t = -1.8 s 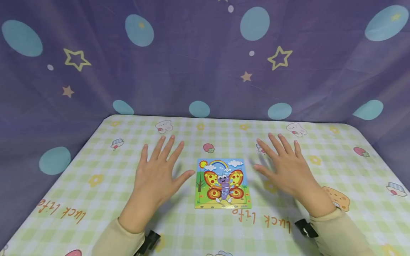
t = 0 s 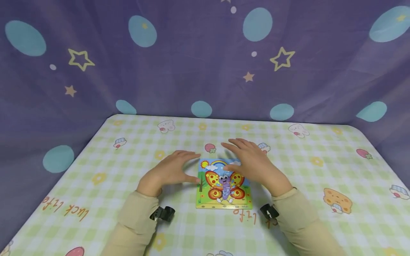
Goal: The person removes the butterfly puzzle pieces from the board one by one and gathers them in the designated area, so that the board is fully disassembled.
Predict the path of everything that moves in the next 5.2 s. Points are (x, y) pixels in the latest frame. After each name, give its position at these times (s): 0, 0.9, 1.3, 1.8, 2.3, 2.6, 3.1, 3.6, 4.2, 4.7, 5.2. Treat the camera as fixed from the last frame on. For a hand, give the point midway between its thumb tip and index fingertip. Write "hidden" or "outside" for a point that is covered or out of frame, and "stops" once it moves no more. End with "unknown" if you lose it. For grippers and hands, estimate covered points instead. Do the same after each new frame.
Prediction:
right hand: (218, 156) (203, 162) (202, 166) (202, 170) (202, 169) (202, 169) (202, 169) (202, 168) (202, 168) (203, 163) (207, 158)

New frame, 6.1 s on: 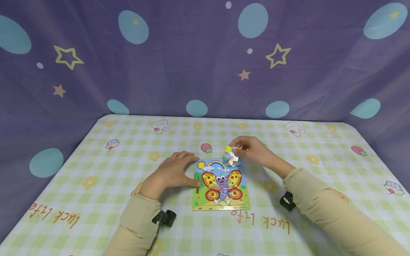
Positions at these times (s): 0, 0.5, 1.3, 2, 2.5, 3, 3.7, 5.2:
puzzle piece with yellow sun: (231, 155) (241, 152) (248, 148) stops
right hand: (227, 149) (238, 146) (245, 143) (245, 143) (245, 143) (236, 146) (222, 154) (210, 169)

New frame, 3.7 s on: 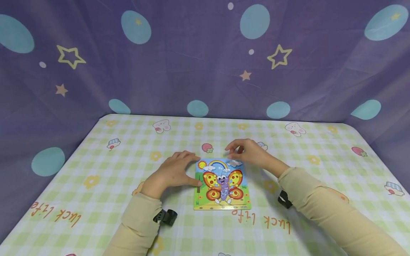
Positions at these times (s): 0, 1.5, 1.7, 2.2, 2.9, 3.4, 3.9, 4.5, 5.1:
right hand: (223, 154) (211, 169) (211, 169) (211, 168) (211, 168) (211, 167) (211, 167) stops

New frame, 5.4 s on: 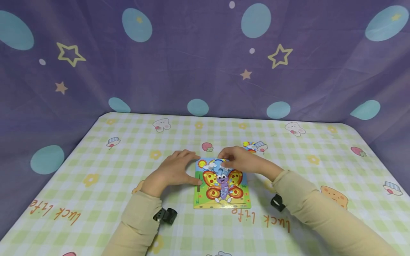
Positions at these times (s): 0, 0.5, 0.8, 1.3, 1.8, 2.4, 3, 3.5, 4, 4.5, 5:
puzzle piece with rainbow: (219, 164) (232, 159) (239, 157) (251, 155) (259, 150) (265, 147) stops
right hand: (215, 163) (227, 156) (235, 155) (245, 152) (254, 146) (264, 143) (262, 144) (262, 141) (248, 145) (235, 152) (229, 163)

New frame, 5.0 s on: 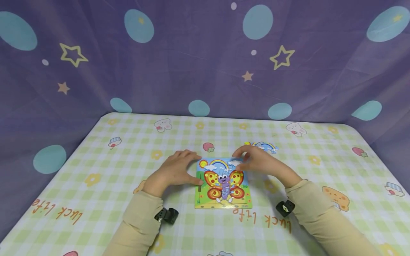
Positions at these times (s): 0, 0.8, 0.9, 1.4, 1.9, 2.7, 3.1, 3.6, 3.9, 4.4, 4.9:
puzzle piece with white cloud and wing tip: (236, 166) (237, 166) (236, 166) (235, 166) (242, 162) (263, 159) (274, 157) (282, 152) (286, 149) stops
right hand: (230, 163) (228, 169) (228, 169) (228, 166) (236, 158) (258, 153) (268, 150) (277, 146) stops

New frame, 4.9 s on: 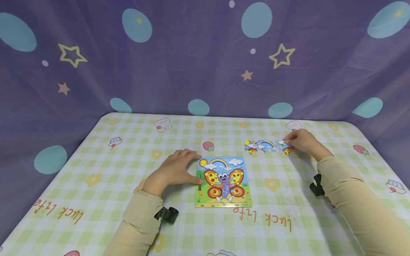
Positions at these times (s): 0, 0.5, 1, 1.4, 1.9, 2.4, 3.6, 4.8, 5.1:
right hand: (279, 142) (279, 139) (267, 143) (253, 151) (235, 159) (217, 164) (203, 179) stops

